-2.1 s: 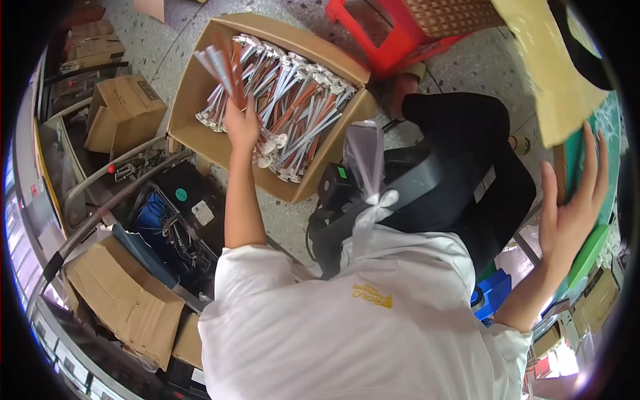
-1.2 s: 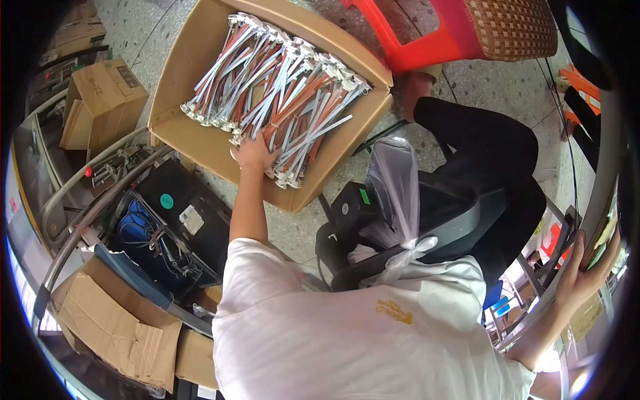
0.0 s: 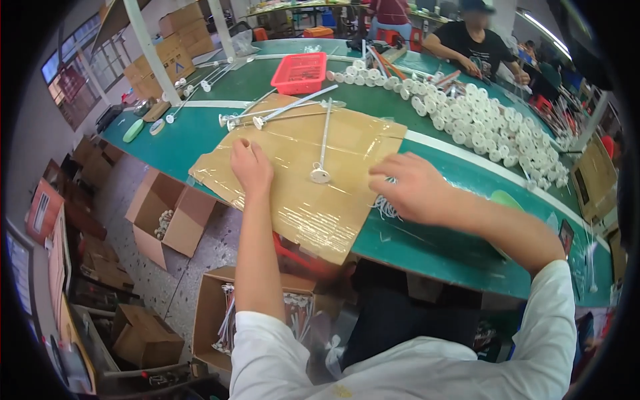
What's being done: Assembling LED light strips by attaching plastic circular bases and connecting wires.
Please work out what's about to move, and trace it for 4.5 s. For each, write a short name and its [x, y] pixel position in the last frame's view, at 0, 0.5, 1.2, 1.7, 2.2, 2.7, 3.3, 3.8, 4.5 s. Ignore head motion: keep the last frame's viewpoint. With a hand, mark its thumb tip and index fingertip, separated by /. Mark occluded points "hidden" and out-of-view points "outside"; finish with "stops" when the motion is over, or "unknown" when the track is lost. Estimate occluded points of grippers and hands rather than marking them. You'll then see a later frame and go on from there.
small bunch of white LED strips with round bases: [268, 114] [270, 113] [252, 112] [245, 108] [295, 140] [304, 128] [308, 133] [314, 137] [314, 137]
left hand: [258, 141]/[251, 139] [254, 141]/[248, 146] [273, 144]/[260, 145] [263, 142]/[252, 143] [231, 150]/[225, 137] [279, 143]/[263, 137] [283, 148]/[271, 141] [278, 147]/[271, 138] [512, 194]/[515, 191]
right hand: [392, 193]/[380, 184] [289, 124]/[271, 109] [266, 119]/[256, 110] [254, 113]/[251, 107] [293, 150]/[284, 142] [289, 158]/[281, 148] [525, 274]/[531, 270] [530, 264]/[534, 264] [527, 263]/[530, 266]

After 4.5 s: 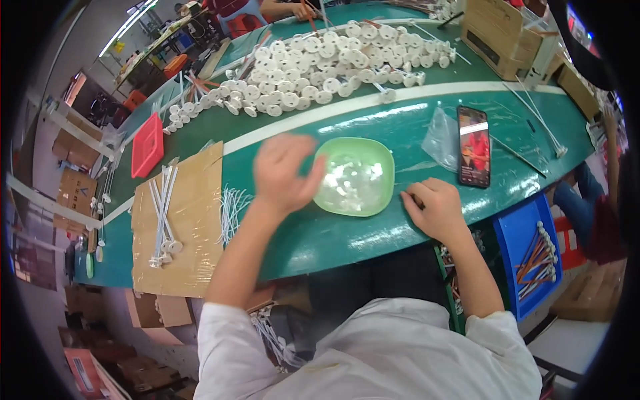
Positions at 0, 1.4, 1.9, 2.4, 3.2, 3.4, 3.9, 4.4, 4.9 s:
LED strip with round white base: hidden hidden [277, 66] [280, 70] [302, 109] [300, 117] [309, 101] [526, 193] [548, 249]
left hand: [318, 153]/[315, 150] [317, 111]/[321, 129] [316, 112]/[320, 130] [309, 109]/[319, 129] [322, 143]/[336, 136] [320, 144]/[333, 142] [342, 169]/[341, 142] [497, 265]/[510, 237] [528, 292]/[531, 273]
right hand: [410, 196]/[417, 198] [272, 79]/[265, 69] [286, 79]/[268, 66] [282, 84]/[272, 61] [345, 158]/[340, 142] [343, 166]/[337, 157] [369, 141]/[366, 125] [503, 263]/[510, 256] [547, 324]/[548, 325]

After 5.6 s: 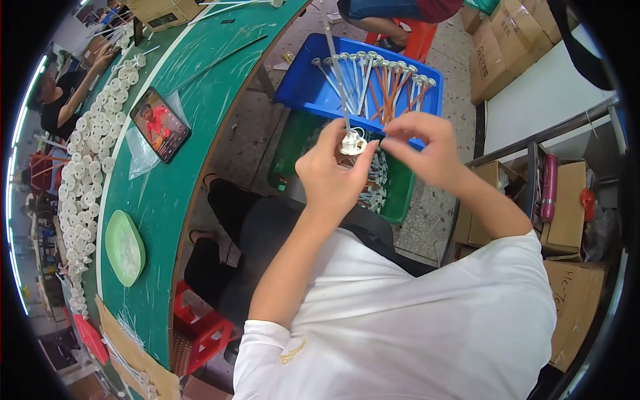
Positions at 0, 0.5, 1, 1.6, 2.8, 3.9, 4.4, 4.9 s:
LED strip with round white base: [340, 88] [373, 101] [357, 94] [298, 92] [318, 92] [329, 87] [308, 88] [338, 97]
left hand: [373, 145]/[349, 121] [360, 163]/[352, 139] [370, 165]/[359, 143] [337, 166]/[345, 138] [349, 176]/[357, 149] [340, 181]/[357, 147] [329, 165]/[337, 127] [335, 167]/[327, 119]
right hand: [393, 139]/[390, 130] [372, 171]/[369, 164] [383, 161]/[381, 158] [407, 113]/[398, 107] [374, 166]/[369, 160] [500, 184]/[495, 181] [352, 153]/[340, 140] [359, 160]/[353, 156]

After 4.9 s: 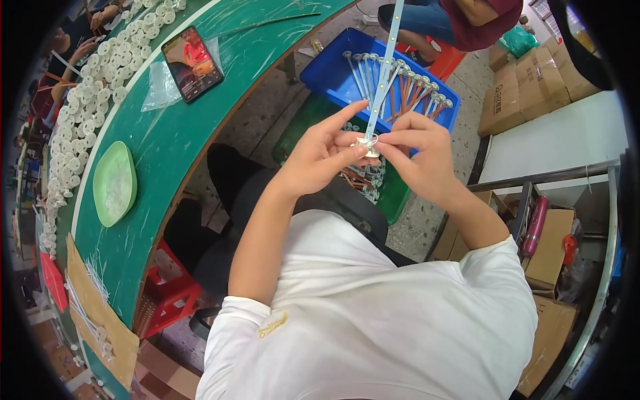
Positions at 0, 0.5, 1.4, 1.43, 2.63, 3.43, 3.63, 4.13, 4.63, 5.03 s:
LED strip with round white base: [383, 85] [384, 98] [290, 50] [292, 48] [410, 114] [43, 182] [52, 184] [49, 185] [56, 207] [65, 207]
left hand: [365, 146]/[365, 101] [365, 159]/[376, 111] [297, 117]/[316, 77] [298, 115]/[317, 76] [329, 141]/[304, 77] [73, 199]/[75, 175] [76, 201]/[81, 184] [71, 191]/[75, 176] [95, 187]/[84, 185] [96, 187]/[92, 188]
right hand: [386, 146]/[381, 141] [396, 134]/[384, 147] [482, 135]/[481, 130] [459, 108]/[458, 102] [390, 135]/[377, 93] [79, 188]/[66, 190] [82, 189]/[71, 192] [78, 177]/[73, 176] [136, 194]/[136, 191] [110, 189]/[107, 184]

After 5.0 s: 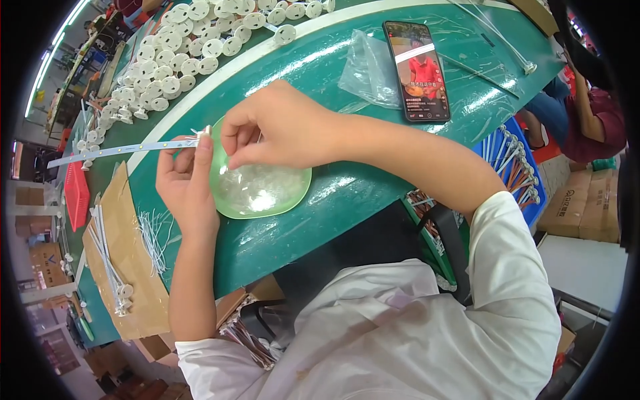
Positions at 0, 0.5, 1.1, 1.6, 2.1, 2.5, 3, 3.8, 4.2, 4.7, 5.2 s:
LED strip with round white base: [140, 147] [127, 154] [152, 174] [152, 175] [149, 173] [148, 186] [89, 166] [119, 206] [133, 221] stops
left hand: [208, 141]/[197, 137] [201, 143]/[182, 131] [203, 160]/[197, 121] [203, 166]/[199, 123] [200, 174]/[202, 127] [219, 164]/[207, 127] [143, 195]/[153, 190] [128, 205]/[122, 212] [127, 96]/[113, 93] [161, 42]/[150, 46] [143, 52]/[141, 25]
right hand: [243, 161]/[236, 150] [230, 143]/[223, 139] [229, 145]/[218, 139] [232, 144]/[222, 139] [236, 159]/[216, 155] [230, 151]/[224, 146] [299, 158]/[286, 148] [430, 83]/[437, 46] [466, 81]/[466, 60] [477, 81]/[464, 70] [481, 92]/[466, 85]

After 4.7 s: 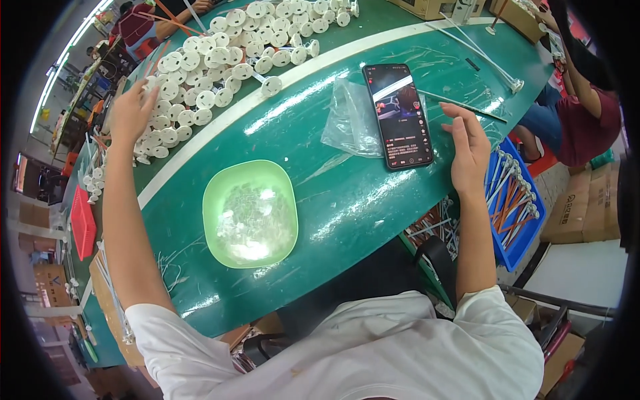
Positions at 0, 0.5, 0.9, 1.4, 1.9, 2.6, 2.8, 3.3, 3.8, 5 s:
LED strip with round white base: hidden hidden hidden hidden hidden [133, 137] [151, 176] [163, 183] [151, 197] [141, 183]
left hand: [161, 90]/[151, 91] [143, 105]/[139, 79] [400, 387]/[417, 350] [122, 104]/[113, 118] [164, 78]/[163, 81] [168, 152]/[140, 131] [216, 215]/[184, 195] [232, 252]/[224, 207] [227, 253]/[226, 209] [207, 193]/[205, 175]
right hand: [460, 118]/[448, 107] [461, 134]/[446, 128] outside [335, 212]/[335, 206] [337, 226]/[336, 209] [202, 180]/[201, 157] [219, 234]/[210, 218] [239, 236]/[227, 233] [240, 229]/[235, 229] [284, 237]/[269, 224]

